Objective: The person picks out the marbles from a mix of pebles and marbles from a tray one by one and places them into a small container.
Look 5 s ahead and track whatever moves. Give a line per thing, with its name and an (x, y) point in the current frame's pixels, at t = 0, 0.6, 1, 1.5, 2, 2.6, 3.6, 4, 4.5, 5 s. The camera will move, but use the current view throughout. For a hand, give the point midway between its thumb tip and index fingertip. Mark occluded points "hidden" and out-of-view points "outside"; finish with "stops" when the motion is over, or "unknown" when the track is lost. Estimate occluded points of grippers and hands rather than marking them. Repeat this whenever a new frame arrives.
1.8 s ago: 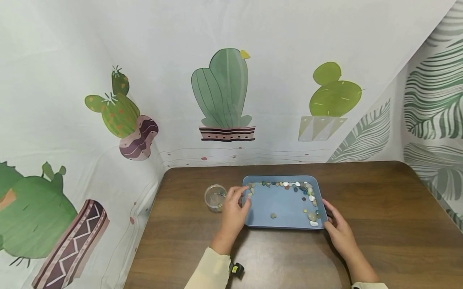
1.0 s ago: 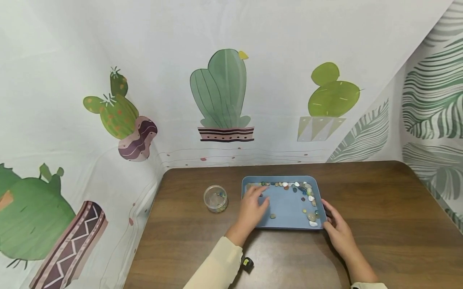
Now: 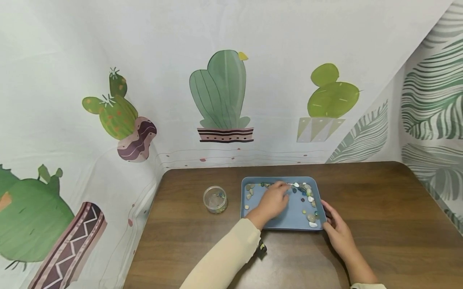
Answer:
clear glass marble: hidden hidden hidden (292, 187) (291, 189) (287, 188) (266, 188) (249, 186) (229, 190) (217, 194)
left hand: (292, 190) (299, 192) (296, 192) (294, 194) (294, 193) (290, 190) (269, 190) (253, 187) (232, 191) (221, 194)

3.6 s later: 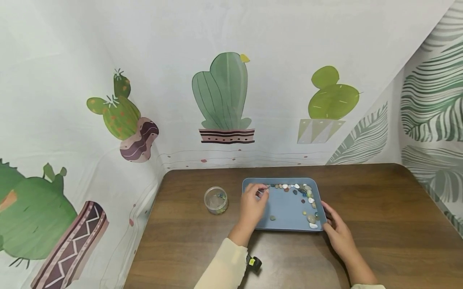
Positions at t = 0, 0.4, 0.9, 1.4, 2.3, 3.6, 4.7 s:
clear glass marble: (267, 189) (250, 187) (230, 190) (218, 194) hidden hidden hidden
left hand: (269, 190) (254, 188) (233, 191) (222, 194) (210, 192) (230, 195) (277, 202)

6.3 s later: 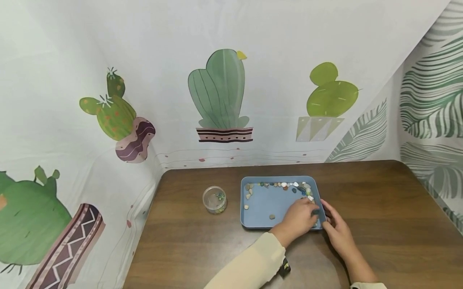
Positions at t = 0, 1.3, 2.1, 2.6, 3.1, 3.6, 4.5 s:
dark teal glass marble: hidden (315, 214) (313, 209) (303, 202) (285, 199) (257, 195) (212, 194)
left hand: (321, 212) (321, 217) (317, 211) (306, 204) (288, 200) (260, 195) (213, 195)

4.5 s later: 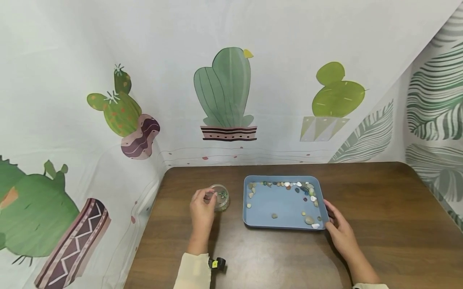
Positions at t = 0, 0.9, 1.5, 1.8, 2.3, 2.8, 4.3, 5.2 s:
left hand: (216, 193) (211, 190) (217, 191) (224, 191) (238, 192) (260, 196) (311, 198) (311, 197)

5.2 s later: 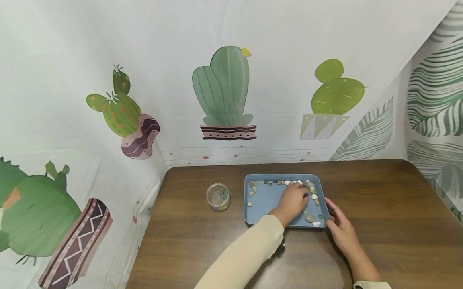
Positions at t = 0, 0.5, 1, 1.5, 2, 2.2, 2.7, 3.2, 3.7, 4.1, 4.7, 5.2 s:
dark blue-green glass marble: (306, 194) (306, 193) (306, 193) (302, 194) (289, 191) (280, 193) (257, 192) (234, 190) (219, 190) (214, 192) hidden hidden
left hand: (311, 195) (309, 195) (309, 195) (305, 196) (291, 193) (283, 194) (259, 193) (236, 190) (220, 191) (215, 193) (211, 190) (215, 190)

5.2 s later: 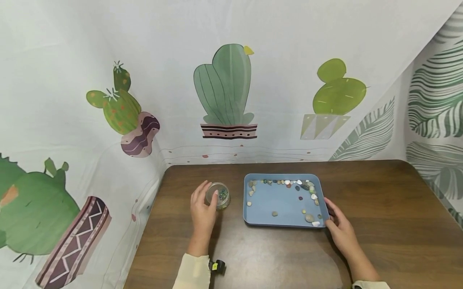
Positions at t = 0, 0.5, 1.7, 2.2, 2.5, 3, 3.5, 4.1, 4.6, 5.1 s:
left hand: (215, 189) (230, 190) (272, 193) (288, 194) (300, 193) (312, 190) (319, 192) (316, 195) stops

